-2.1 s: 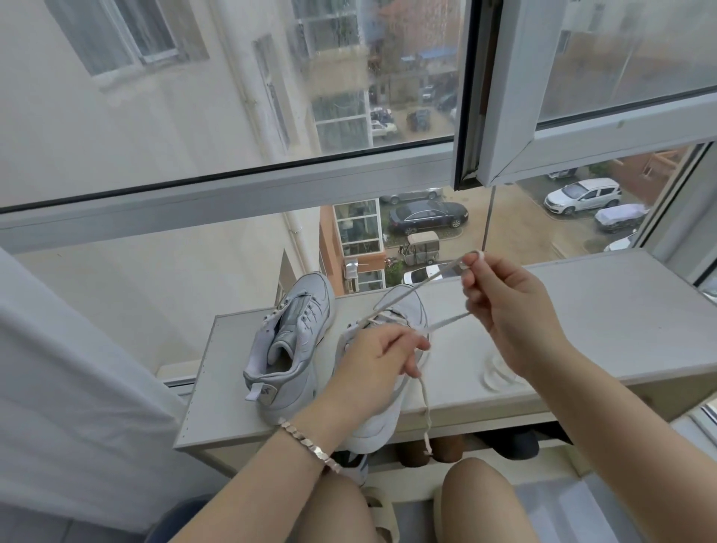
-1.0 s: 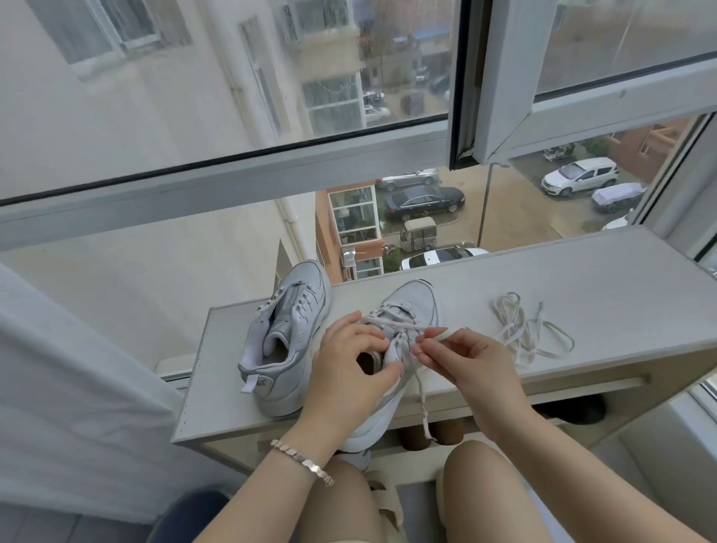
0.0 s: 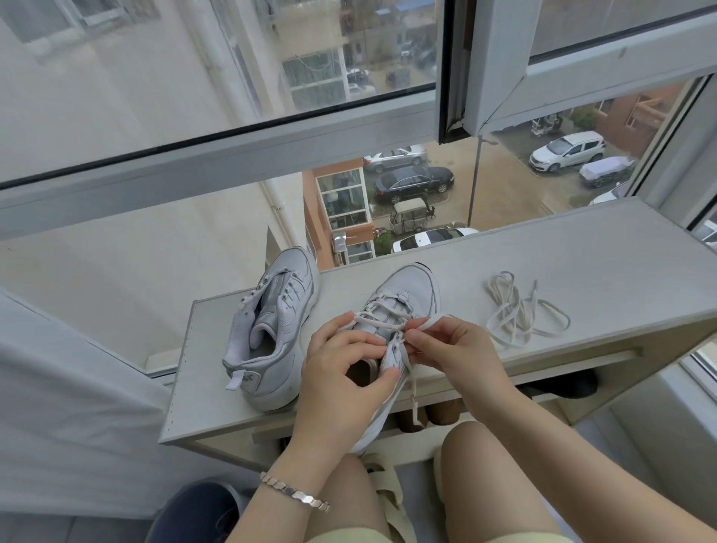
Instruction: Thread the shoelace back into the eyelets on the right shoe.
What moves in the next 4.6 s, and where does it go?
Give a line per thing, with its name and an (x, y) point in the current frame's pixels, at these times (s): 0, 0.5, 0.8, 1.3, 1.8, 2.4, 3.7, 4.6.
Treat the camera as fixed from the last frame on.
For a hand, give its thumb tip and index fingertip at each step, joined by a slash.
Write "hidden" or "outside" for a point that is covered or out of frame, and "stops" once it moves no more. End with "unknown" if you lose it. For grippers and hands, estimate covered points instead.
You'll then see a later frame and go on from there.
white sneaker (right foot): (382, 350) (382, 351) (377, 351) (378, 352) (376, 349) (379, 350) (377, 353) (368, 343)
left hand: (395, 366)/(394, 354) (398, 366)/(394, 354) (390, 359)/(390, 349) (389, 361)/(390, 353) (388, 353)/(388, 342) (390, 358)/(389, 343) (393, 358)/(390, 342) (377, 326)/(375, 314)
right hand: (406, 336)/(403, 332) (400, 342)/(398, 336) (390, 332)/(394, 336) (399, 335)/(392, 331) (394, 320)/(391, 321) (399, 321)/(391, 322) (398, 354)/(380, 331) (462, 332)/(460, 351)

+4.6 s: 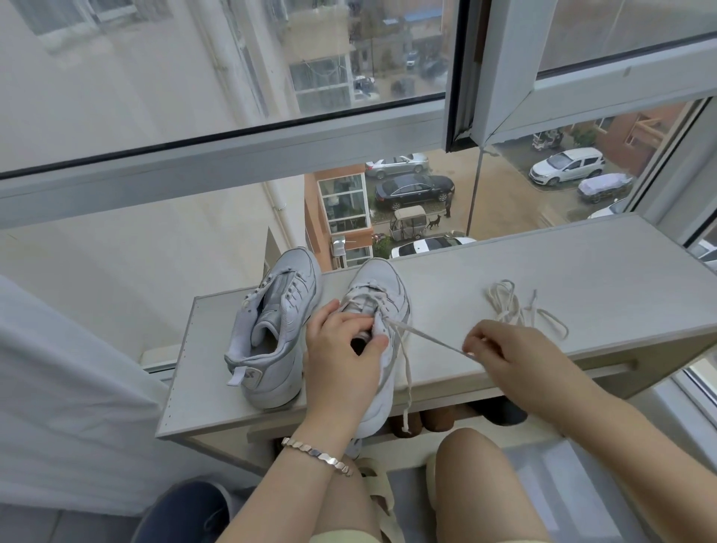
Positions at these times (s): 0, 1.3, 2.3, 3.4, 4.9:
white shoelace: (406, 330) (397, 329) (422, 313) (408, 312) (378, 302)
left hand: (380, 328)/(377, 316) (386, 324)/(377, 304) (386, 324)/(376, 307) (391, 323)/(379, 306) (350, 311)/(334, 284)
right hand: (464, 337)/(461, 355) (400, 306)/(409, 321) (468, 289)/(462, 319) (422, 290)/(419, 308) (383, 286)/(384, 294)

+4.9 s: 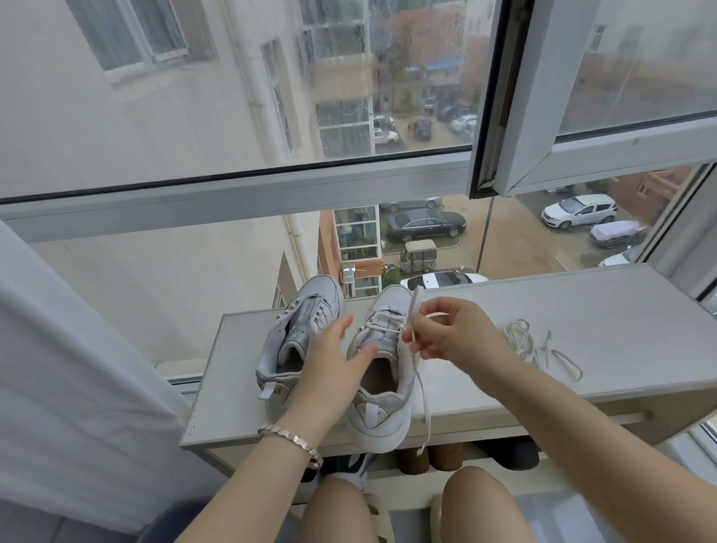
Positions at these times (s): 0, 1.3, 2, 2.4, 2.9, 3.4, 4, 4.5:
white sneaker (right foot): (382, 367) (424, 391) (424, 389) (423, 389) (423, 388) (426, 391) (422, 391) (386, 370)
white shoelace: (403, 331) (434, 364) (432, 365) (432, 361) (431, 360) (429, 359) (430, 364) (395, 346)
left hand: (374, 338)/(360, 312) (398, 370)/(406, 356) (399, 370)/(403, 355) (398, 369)/(403, 354) (399, 368)/(402, 350) (400, 370)/(402, 353) (399, 366)/(408, 354) (347, 338)/(363, 360)
right hand: (408, 316)/(410, 324) (410, 347)/(409, 347) (403, 347)/(404, 346) (415, 353)/(409, 355) (407, 350)/(401, 354) (417, 355)/(411, 339) (399, 363)/(393, 362) (448, 342)/(430, 352)

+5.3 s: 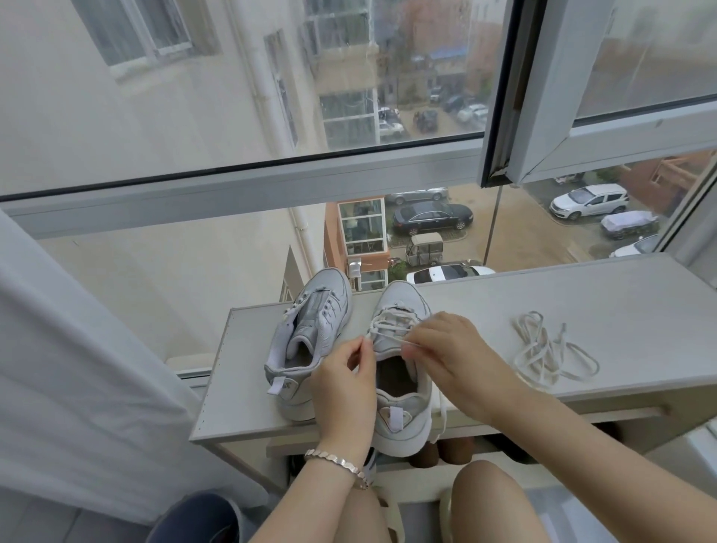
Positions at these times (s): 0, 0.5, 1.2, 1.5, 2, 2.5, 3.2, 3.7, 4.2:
white sneaker (right foot): (399, 367) (411, 368) stops
white shoelace: (402, 333) (432, 327) (436, 334) (442, 338) (439, 344) (438, 341) (436, 340) (432, 339) (428, 339)
left hand: (367, 335)/(373, 338) (382, 328)/(381, 322) (441, 322)/(454, 324) (458, 330)/(468, 329) (448, 366)/(427, 345) (440, 358)/(431, 350) (437, 359)/(434, 350) (423, 355)/(434, 347) (419, 351)/(421, 348)
right hand: (401, 345)/(405, 365) (502, 300)/(495, 335) (448, 334)/(438, 343) (438, 354)/(434, 365) (461, 341)/(463, 344) (448, 344)/(450, 344) (445, 342)/(446, 343) (430, 344)/(438, 352) (432, 353)/(431, 363)

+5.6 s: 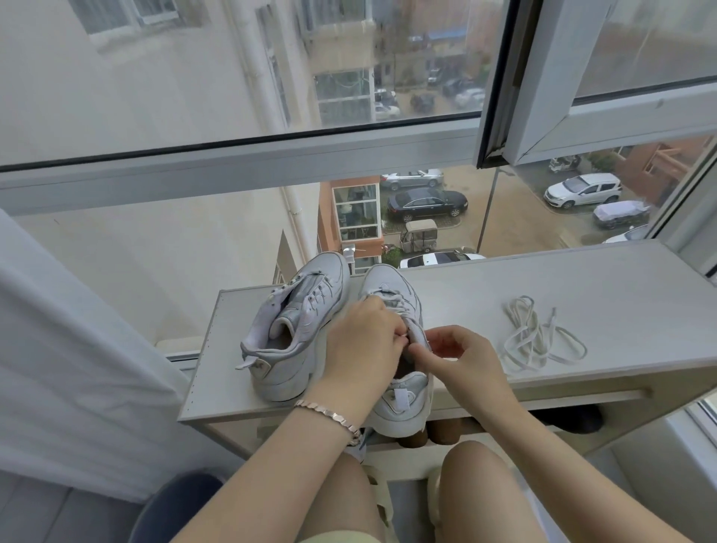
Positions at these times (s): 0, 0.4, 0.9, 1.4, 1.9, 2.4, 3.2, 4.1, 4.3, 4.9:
white sneaker (right foot): (395, 350) (391, 351) (402, 349) (399, 349) (396, 350) (399, 350) (398, 350) (400, 350) (405, 347) (414, 340)
white shoelace: (393, 315) (390, 320) (415, 311) (371, 334) (362, 337) (367, 337) (375, 336) (383, 332) (390, 325) (418, 322)
left hand: (409, 317)/(410, 316) (390, 328)/(391, 331) (411, 317)/(421, 311) (330, 286)/(351, 303) (333, 312)/(348, 302) (367, 336)/(360, 319) (374, 341)/(371, 333) (393, 335)/(388, 332) (398, 332)/(384, 321) (395, 317)/(388, 310)
right hand: (408, 345)/(417, 340) (402, 341)/(420, 351) (442, 270)/(433, 302) (404, 291)/(397, 299) (373, 327)/(385, 339) (383, 334)/(406, 360) (381, 338)/(395, 361) (393, 329)/(387, 331) (411, 321)/(406, 326) (531, 269)/(529, 278)

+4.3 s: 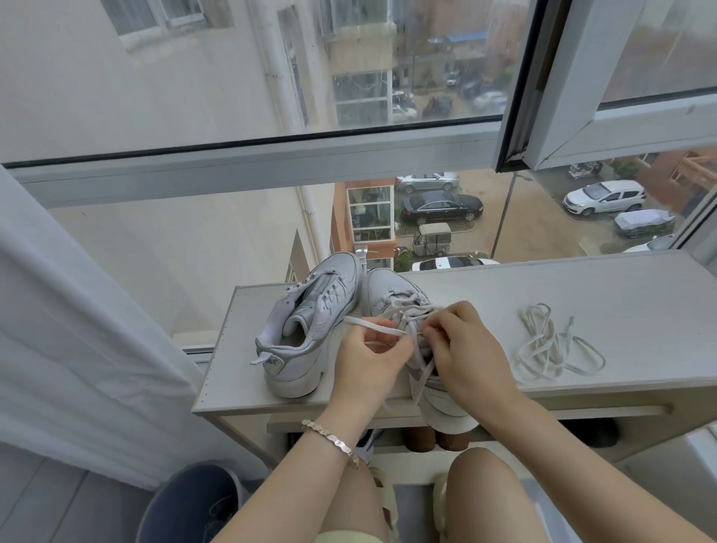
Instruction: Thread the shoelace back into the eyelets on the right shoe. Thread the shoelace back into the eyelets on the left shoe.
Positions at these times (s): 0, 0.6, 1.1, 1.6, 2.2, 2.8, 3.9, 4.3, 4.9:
white sneaker (right foot): (419, 349) (429, 342) (435, 343) (473, 325) (512, 315) (528, 325) stops
white sneaker (left foot): (306, 322) (306, 322) (306, 322) (306, 322) (306, 322) (312, 320) (380, 359) stops
white shoelace: (407, 326) (435, 324) (433, 319) (526, 303) stops
white shoelace: (552, 344) (552, 344) (552, 344) (571, 340) (614, 312) (503, 245) (449, 297) (446, 306) (463, 368)
left hand: (412, 334)/(398, 323) (409, 319)/(402, 311) (410, 323)/(407, 312) (440, 302)/(432, 288) (477, 294)/(472, 284) (295, 302)/(297, 290) (435, 317)/(447, 316) (425, 314)/(433, 303) (395, 300)/(381, 270)
right hand: (425, 323)/(420, 328) (551, 275)/(549, 284) (428, 335)/(438, 332) (532, 313)/(545, 331) (596, 292)/(590, 305) (469, 227)/(470, 240) (432, 246)/(432, 259) (433, 266)/(432, 268) (432, 282)/(429, 298)

